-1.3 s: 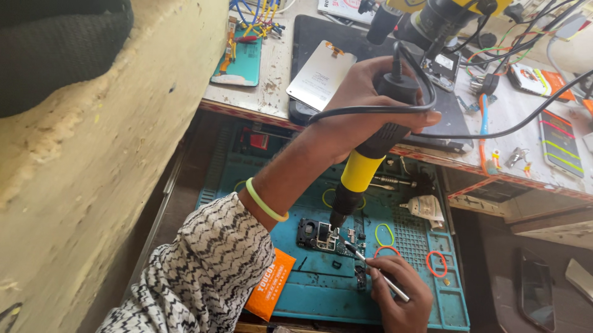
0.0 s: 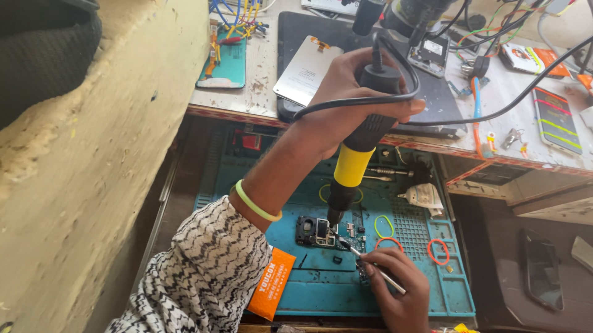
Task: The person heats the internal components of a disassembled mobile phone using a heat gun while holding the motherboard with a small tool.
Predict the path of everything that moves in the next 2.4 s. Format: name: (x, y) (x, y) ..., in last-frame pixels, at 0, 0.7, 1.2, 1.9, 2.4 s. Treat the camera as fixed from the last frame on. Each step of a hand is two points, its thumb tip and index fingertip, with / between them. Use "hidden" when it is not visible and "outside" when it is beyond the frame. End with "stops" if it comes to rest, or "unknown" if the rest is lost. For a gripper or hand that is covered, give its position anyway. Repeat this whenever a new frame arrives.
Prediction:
thin silver metal tool: (375, 268) (396, 263) (389, 274) (377, 272) (377, 269)
right hand: (368, 267)/(367, 259) (395, 258)/(387, 253) (381, 268)/(374, 253) (370, 267)/(363, 255) (369, 265)/(361, 253)

